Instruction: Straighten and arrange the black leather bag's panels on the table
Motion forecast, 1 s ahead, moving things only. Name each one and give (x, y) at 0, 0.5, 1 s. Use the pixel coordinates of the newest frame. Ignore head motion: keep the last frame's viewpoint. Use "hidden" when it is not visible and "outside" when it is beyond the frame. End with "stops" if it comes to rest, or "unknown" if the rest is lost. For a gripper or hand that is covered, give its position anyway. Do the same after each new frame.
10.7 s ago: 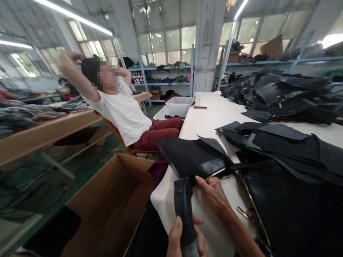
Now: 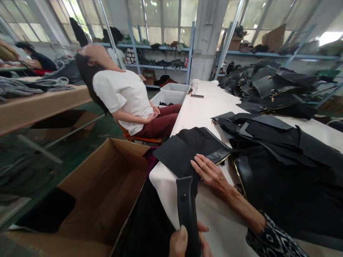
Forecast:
black handheld tool: hidden (174, 211) (188, 213)

